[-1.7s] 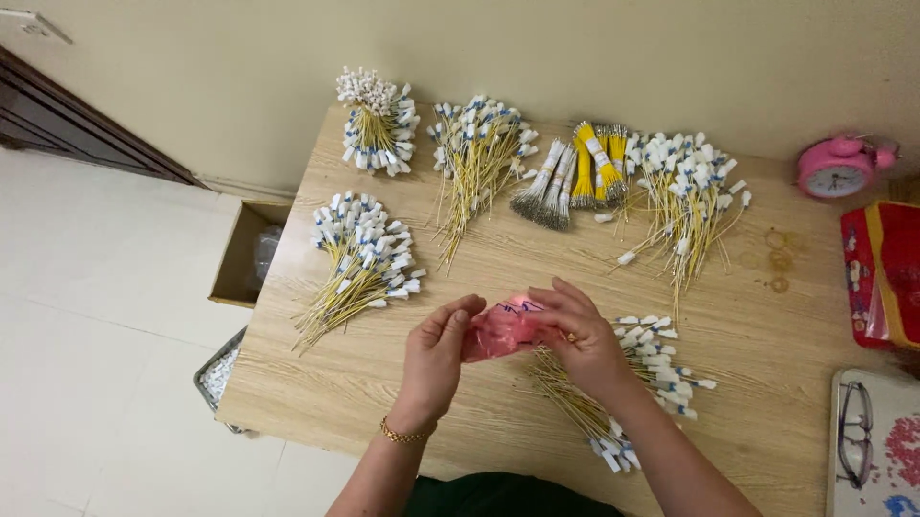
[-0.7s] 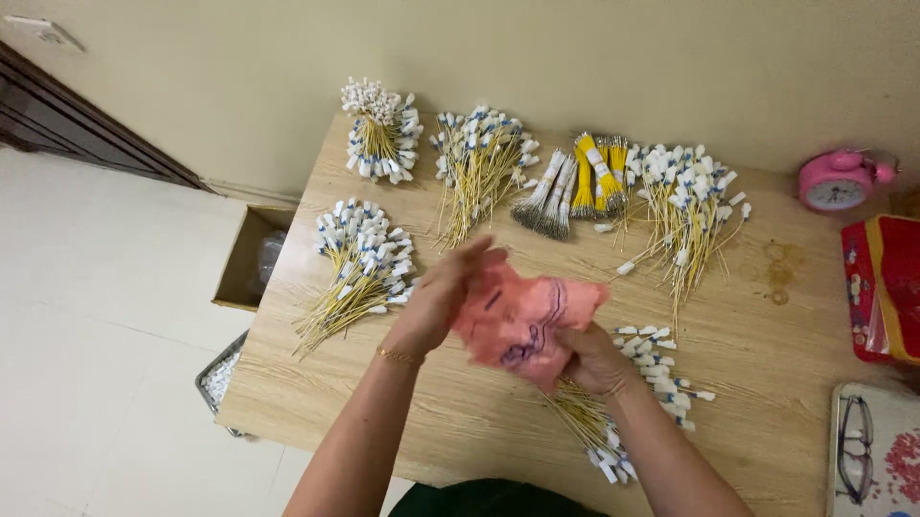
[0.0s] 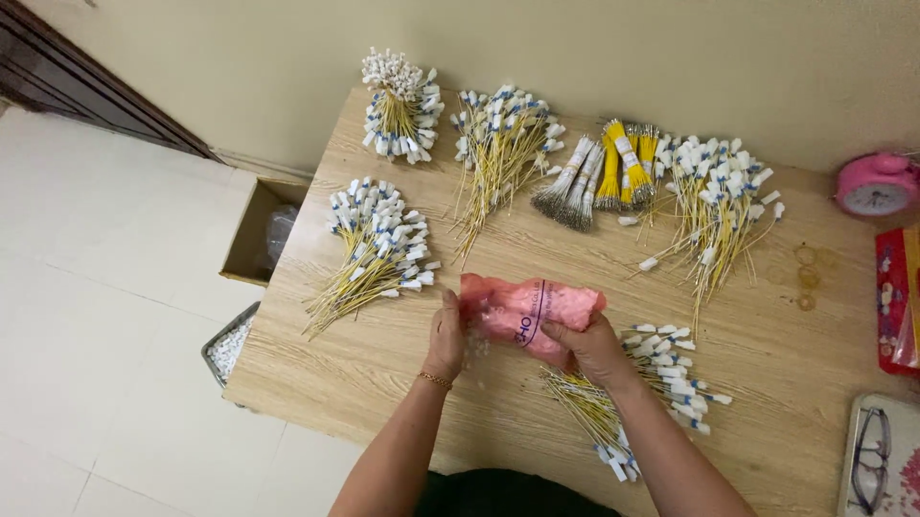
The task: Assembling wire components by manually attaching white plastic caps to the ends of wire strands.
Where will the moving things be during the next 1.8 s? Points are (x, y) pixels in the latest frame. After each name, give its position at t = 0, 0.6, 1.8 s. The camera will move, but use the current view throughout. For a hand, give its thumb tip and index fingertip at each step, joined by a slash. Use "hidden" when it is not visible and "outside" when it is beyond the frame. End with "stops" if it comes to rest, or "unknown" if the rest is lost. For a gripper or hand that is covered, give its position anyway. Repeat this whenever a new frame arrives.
pink plastic bag: (529, 314) (546, 310) (595, 325)
left hand: (443, 291)/(485, 298) (448, 286)/(486, 290) (593, 356)/(577, 294)
right hand: (545, 328)/(556, 301) (559, 323)/(574, 298) (626, 329)/(583, 308)

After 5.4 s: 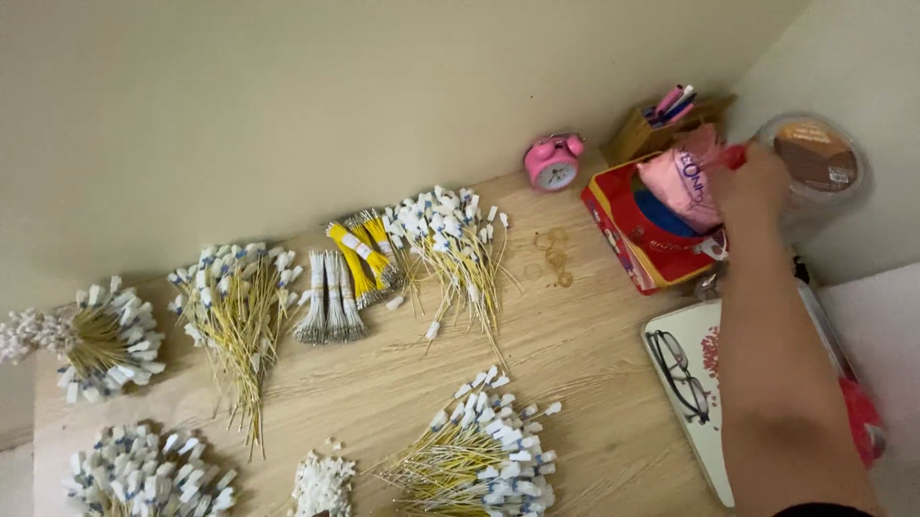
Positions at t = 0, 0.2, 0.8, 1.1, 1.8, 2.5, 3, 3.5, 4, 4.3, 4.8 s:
pink plastic bag: (687, 180) (657, 190) (655, 224) stops
right hand: (720, 166)/(731, 164) (677, 188)/(689, 176) (502, 505)/(496, 480) outside (499, 479)/(494, 468) (459, 467)/(460, 444) (472, 459)/(467, 444) outside outside outside outside

